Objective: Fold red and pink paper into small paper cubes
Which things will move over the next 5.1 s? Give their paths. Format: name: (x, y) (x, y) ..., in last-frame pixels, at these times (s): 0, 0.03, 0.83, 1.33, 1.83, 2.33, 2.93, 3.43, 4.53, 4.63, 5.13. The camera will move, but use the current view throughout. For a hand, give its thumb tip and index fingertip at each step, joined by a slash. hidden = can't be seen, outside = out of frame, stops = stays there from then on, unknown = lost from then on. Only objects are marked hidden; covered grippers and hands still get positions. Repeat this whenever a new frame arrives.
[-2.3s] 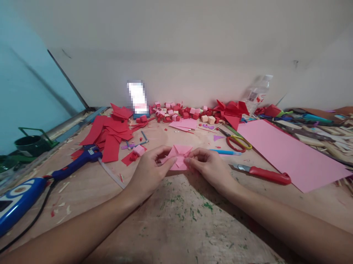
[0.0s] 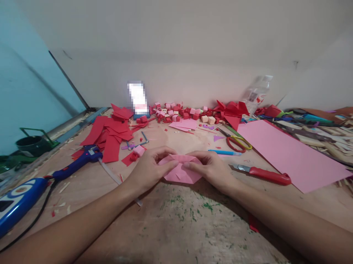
small folded pink paper: (180, 169) (180, 169) (181, 164) (181, 168) (177, 162) (175, 159) (173, 155) (176, 158) (180, 158) (182, 153) (179, 161)
left hand: (177, 162)/(179, 160) (178, 162)/(180, 160) (181, 163)/(181, 158) (178, 156)/(177, 164) (171, 150)/(167, 154) (168, 146)/(165, 149) (166, 144)/(164, 148) (170, 146)/(167, 150) (179, 152)/(174, 152) (181, 154)/(176, 155) (177, 160)/(174, 160)
right hand: (182, 165)/(179, 164) (183, 164)/(179, 163) (184, 162)/(182, 165) (183, 163)/(184, 170) (186, 158)/(189, 167) (184, 158)/(184, 162) (186, 156)/(187, 158) (184, 158)/(184, 162) (183, 160)/(184, 166) (185, 155)/(185, 162) (184, 163)/(178, 156)

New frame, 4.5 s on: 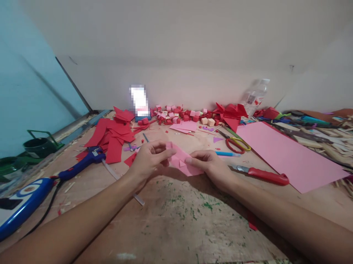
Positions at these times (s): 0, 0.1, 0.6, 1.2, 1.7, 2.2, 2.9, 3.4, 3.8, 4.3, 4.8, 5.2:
small folded pink paper: (181, 159) (183, 154) (180, 161) (182, 166) (180, 169) (181, 167) (180, 165) (180, 164) (180, 165) (178, 162) (181, 149) (179, 156)
left hand: (179, 153)/(175, 153) (181, 155)/(177, 156) (177, 161)/(175, 160) (182, 159)/(181, 153) (175, 161)/(181, 159) (178, 160)/(179, 159) (178, 159)/(179, 156) (176, 156)/(175, 162) (176, 154)/(173, 162) (172, 149)/(166, 159) (174, 146)/(169, 148) (176, 160)/(175, 166)
right hand: (183, 160)/(184, 167) (185, 156)/(185, 163) (184, 164)/(178, 157) (185, 160)/(184, 162) (184, 162)/(184, 162) (185, 163)/(181, 162) (185, 161)/(181, 161) (185, 162)/(182, 160) (185, 161)/(183, 162) (185, 160)/(188, 168) (189, 153)/(188, 160) (183, 162)/(188, 141)

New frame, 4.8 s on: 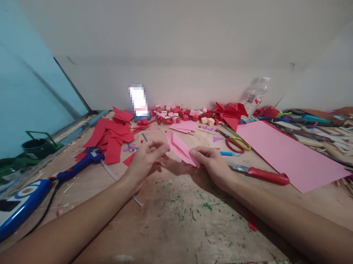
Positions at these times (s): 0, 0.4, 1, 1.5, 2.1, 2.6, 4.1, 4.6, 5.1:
small folded pink paper: (180, 149) (178, 156) (180, 159) (181, 169) (184, 169) (182, 175) (186, 180) (178, 175) (184, 175)
left hand: (173, 146)/(168, 148) (175, 160)/(174, 166) (176, 156)/(173, 158) (179, 161)/(178, 161) (179, 161)/(178, 164) (180, 161)/(175, 162) (180, 164)/(181, 168) (176, 159)/(178, 165) (182, 163)/(183, 166)
right hand: (188, 153)/(187, 160) (182, 162)/(187, 140) (184, 159)/(181, 163) (183, 162)/(183, 166) (183, 161)/(182, 167) (180, 165)/(177, 167) (181, 167)/(178, 168) (182, 166)/(182, 167) (183, 165)/(181, 167)

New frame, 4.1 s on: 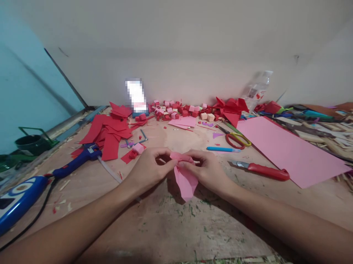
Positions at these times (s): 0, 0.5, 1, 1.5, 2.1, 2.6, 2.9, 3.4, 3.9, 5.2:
small folded pink paper: (185, 176) (177, 171) (183, 171) (178, 171) (179, 174) (181, 176) (177, 179) (181, 178) (184, 175) (186, 178)
left hand: (179, 160)/(180, 164) (174, 156)/(176, 161) (181, 159)/(181, 162) (176, 158)/(180, 160) (179, 161)/(176, 167) (178, 160)/(178, 167) (177, 162)/(177, 169) (177, 163)/(181, 166) (178, 160)/(179, 165) (180, 184)/(177, 184)

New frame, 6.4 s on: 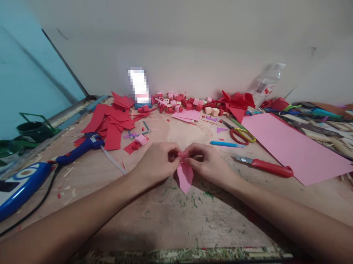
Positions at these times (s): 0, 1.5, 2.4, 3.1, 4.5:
small folded pink paper: (185, 172) (183, 173) (183, 173) (184, 173) (185, 159)
left hand: (179, 158)/(183, 161) (181, 159)/(181, 162) (179, 158)/(177, 163) (178, 159)/(176, 164) (185, 150)/(182, 150)
right hand: (186, 160)/(183, 160) (184, 159)/(182, 161) (190, 160)/(184, 164) (189, 161)/(188, 166) (192, 150)/(188, 152)

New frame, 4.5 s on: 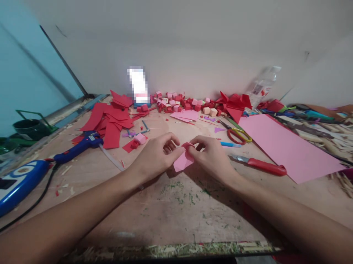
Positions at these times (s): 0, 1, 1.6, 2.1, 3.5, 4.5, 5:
small folded pink paper: (184, 158) (182, 140) (180, 144) (181, 145) (189, 149) (184, 152) (181, 152)
left hand: (184, 149)/(181, 149) (177, 137)/(169, 142) (180, 145)/(179, 147) (182, 145)/(178, 139) (183, 149)/(186, 150) (179, 152)/(183, 154) (177, 151)/(180, 154)
right hand: (190, 149)/(186, 151) (183, 150)/(181, 145) (181, 150)/(179, 147) (183, 153)/(179, 145) (183, 149)/(185, 151) (186, 150)/(185, 153) (185, 152)/(184, 153)

